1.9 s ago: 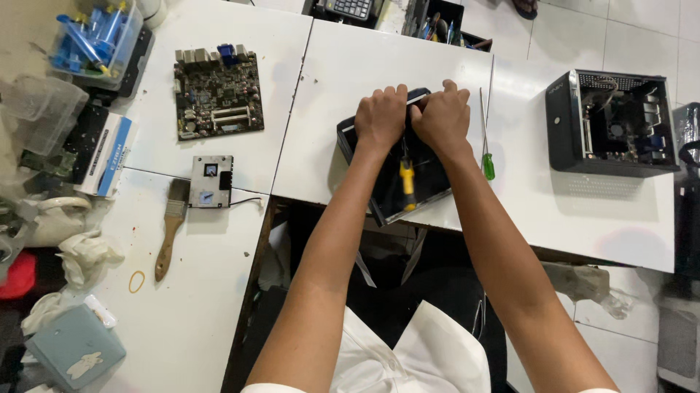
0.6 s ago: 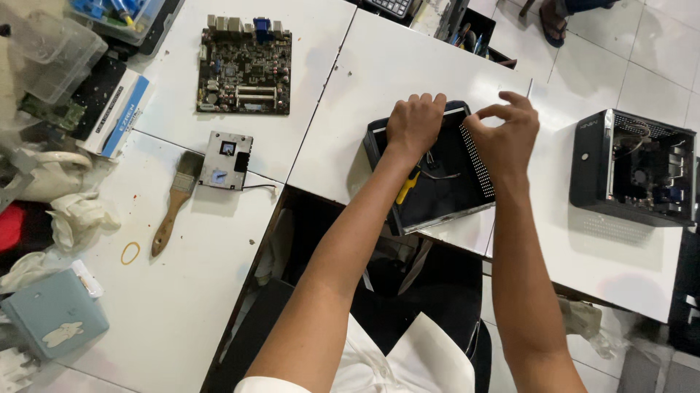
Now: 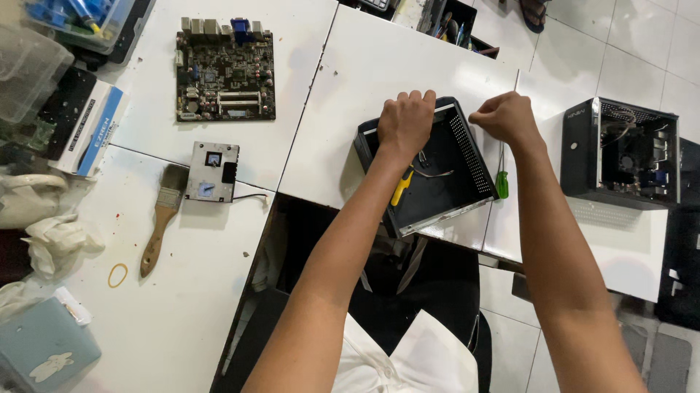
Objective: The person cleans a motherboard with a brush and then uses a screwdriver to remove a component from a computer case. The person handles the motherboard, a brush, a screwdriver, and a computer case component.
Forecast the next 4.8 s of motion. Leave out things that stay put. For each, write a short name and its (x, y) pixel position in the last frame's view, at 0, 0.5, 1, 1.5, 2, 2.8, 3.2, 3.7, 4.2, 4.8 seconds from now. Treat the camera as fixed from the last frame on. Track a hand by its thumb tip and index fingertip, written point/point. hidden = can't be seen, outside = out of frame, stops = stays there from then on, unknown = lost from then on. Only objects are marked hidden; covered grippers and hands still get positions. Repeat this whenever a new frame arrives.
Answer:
black case front panel: (405, 112) (404, 111) (406, 105) (408, 105) (402, 98) (354, 21) (366, 50) (408, 67) (420, 76) (420, 74)
yellow and black screwdriver: (406, 180) (406, 180) (390, 172) (435, 158) (428, 159) (422, 177) (436, 158) (472, 100) (474, 103) (478, 108)
small green circuit board with ribbon cable: hidden hidden hidden hidden hidden (357, 18) (367, 61) (405, 85) (416, 92) (414, 90)
left hand: (419, 107)/(427, 106) (440, 122)/(428, 99) (386, 114)/(387, 109) (386, 113)/(387, 110) (388, 99)/(384, 98) (338, 31)/(338, 22) (362, 83)/(353, 73) (387, 100)/(382, 84) (396, 103)/(397, 88) (396, 103)/(396, 88)
right hand: (468, 116)/(474, 116) (504, 111)/(501, 111) (392, 181)/(414, 172) (452, 186)/(461, 167) (453, 191)/(462, 173) (453, 205)/(463, 185) (457, 189)/(477, 170) (474, 119)/(484, 117) (478, 120)/(480, 117) (472, 122)/(478, 114)

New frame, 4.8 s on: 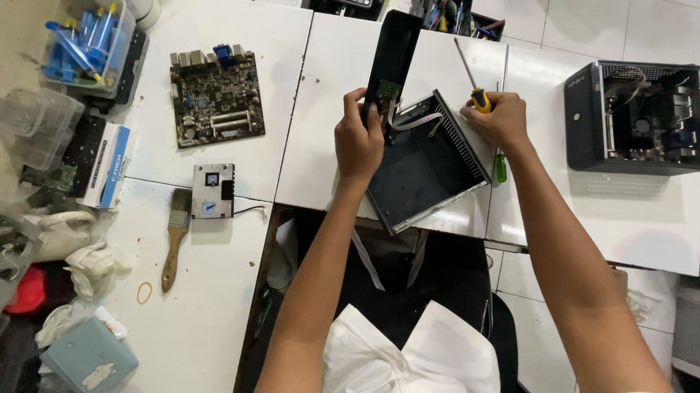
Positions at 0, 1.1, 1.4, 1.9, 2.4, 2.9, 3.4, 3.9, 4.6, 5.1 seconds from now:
empty black computer case chassis: (424, 164) (424, 164) (424, 164) (424, 164) (424, 164) (424, 164) (429, 171) (475, 157) (497, 154) (499, 164)
black case front panel: (390, 74) (393, 74) (392, 76) (389, 74) (382, 71) (379, 70) (326, 100) (373, 143) (379, 162) (384, 167)
yellow and black screwdriver: (477, 92) (472, 88) (471, 89) (448, 55) (364, 44) (435, 26) (471, 100) (528, 96) (551, 96) (462, 130)
small green circuit board with ribbon cable: (387, 91) (389, 92) (390, 93) (388, 93) (380, 91) (378, 89) (334, 115) (373, 145) (377, 165) (384, 165)
left hand: (371, 106)/(369, 91) (373, 105)/(371, 92) (371, 106)/(370, 93) (372, 108)/(369, 96) (364, 104)/(360, 91) (362, 105)/(357, 93) (330, 135)/(321, 129) (361, 161)/(357, 148) (353, 158)/(350, 145) (380, 183)/(379, 159)
right hand: (464, 109)/(469, 101) (464, 106)/(467, 103) (472, 110)/(475, 105) (447, 79)/(457, 79) (394, 46)/(401, 48) (421, 43)/(439, 48) (462, 137)/(476, 120) (521, 131)/(533, 117) (537, 116)/(562, 107) (479, 143)/(489, 123)

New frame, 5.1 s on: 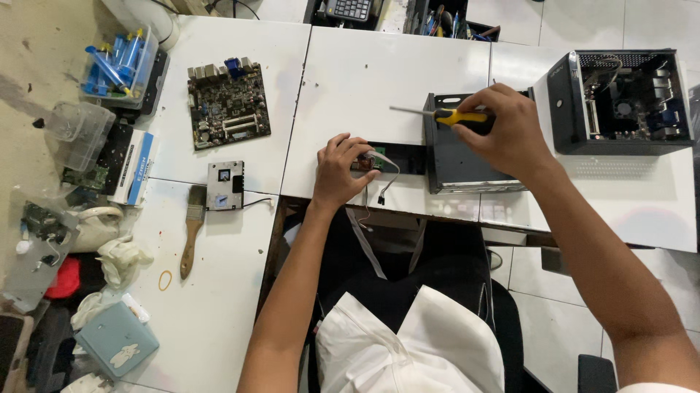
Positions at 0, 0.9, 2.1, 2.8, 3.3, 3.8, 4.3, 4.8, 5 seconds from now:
yellow and black screwdriver: (442, 115) (396, 117) (389, 117) (386, 119) (364, 120) (370, 118) (373, 121) stops
right hand: (458, 125)/(465, 107) (390, 120)/(401, 97) (384, 118)/(395, 94) (382, 127)/(388, 104) (357, 106)/(364, 112) (372, 110)/(360, 102) (350, 107)/(379, 96) (376, 135)/(373, 132) (345, 123)/(391, 119)

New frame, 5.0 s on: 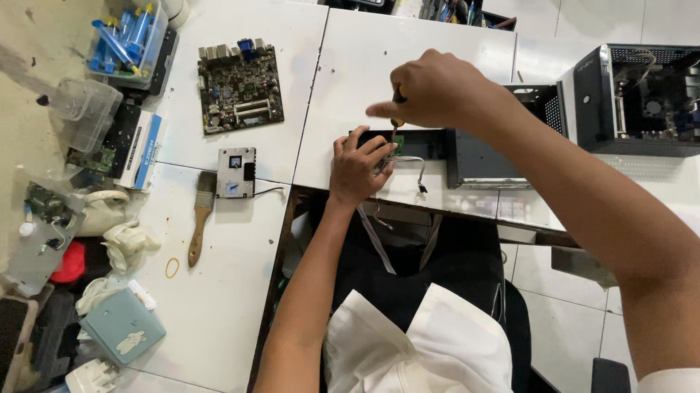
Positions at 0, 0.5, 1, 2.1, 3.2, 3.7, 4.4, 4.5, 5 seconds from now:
yellow and black screwdriver: (397, 114) (397, 111) (399, 110) (415, 96) (414, 108) (407, 107) (404, 104) (403, 102) (348, 77)
right hand: (370, 112)/(417, 109) (379, 82)/(397, 93) (392, 100)/(401, 99) (426, 89)/(418, 82) (413, 103)/(417, 93) (405, 109)/(405, 95) (399, 107)/(403, 89) (399, 100)/(403, 84) (346, 71)/(353, 56)

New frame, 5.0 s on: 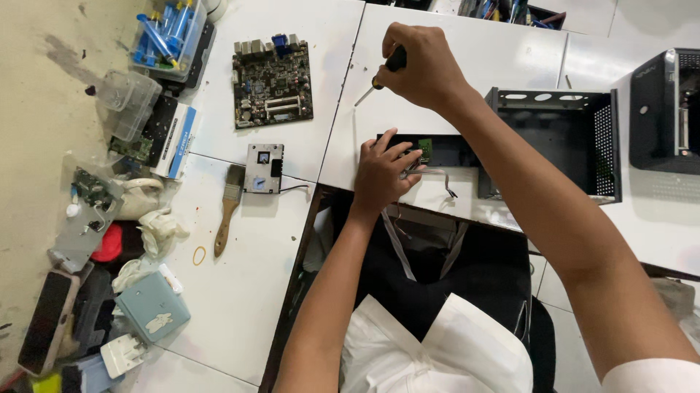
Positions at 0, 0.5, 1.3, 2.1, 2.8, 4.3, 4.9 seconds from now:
yellow and black screwdriver: (382, 80) (387, 77) (537, 113) (558, 162) stops
small green circuit board with ribbon cable: (424, 148) (424, 148) (424, 148) (423, 148) (427, 146) (351, 138) (347, 127)
left hand: (420, 166)/(420, 154) (419, 170)/(419, 154) (416, 157)/(413, 156) (427, 166)/(414, 147) (427, 181)/(421, 148) (334, 116)/(357, 116) (342, 102)/(353, 104)
right hand: (380, 73)/(389, 58) (399, 63)/(406, 56) (564, 114)/(586, 114) (569, 178)/(584, 177) (565, 175)/(579, 167) stops

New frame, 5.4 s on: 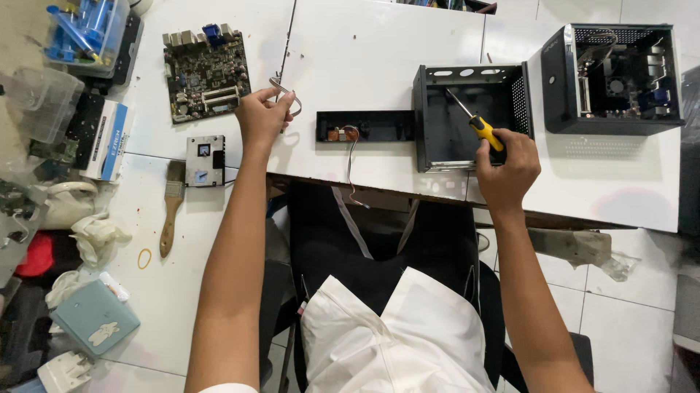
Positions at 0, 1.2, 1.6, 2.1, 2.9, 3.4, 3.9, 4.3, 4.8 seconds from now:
black case front panel: (365, 127) (365, 127) (365, 127) (365, 127) (368, 126) (353, 122) (355, 128) (355, 130) (351, 136)
left hand: (293, 95)/(281, 92) (303, 107)/(286, 93) (304, 101)/(286, 88) (301, 101)/(275, 79) (339, 139)/(352, 117) (347, 147)/(352, 138) (352, 148)/(358, 138) (369, 151)/(366, 96) (374, 153)/(375, 129)

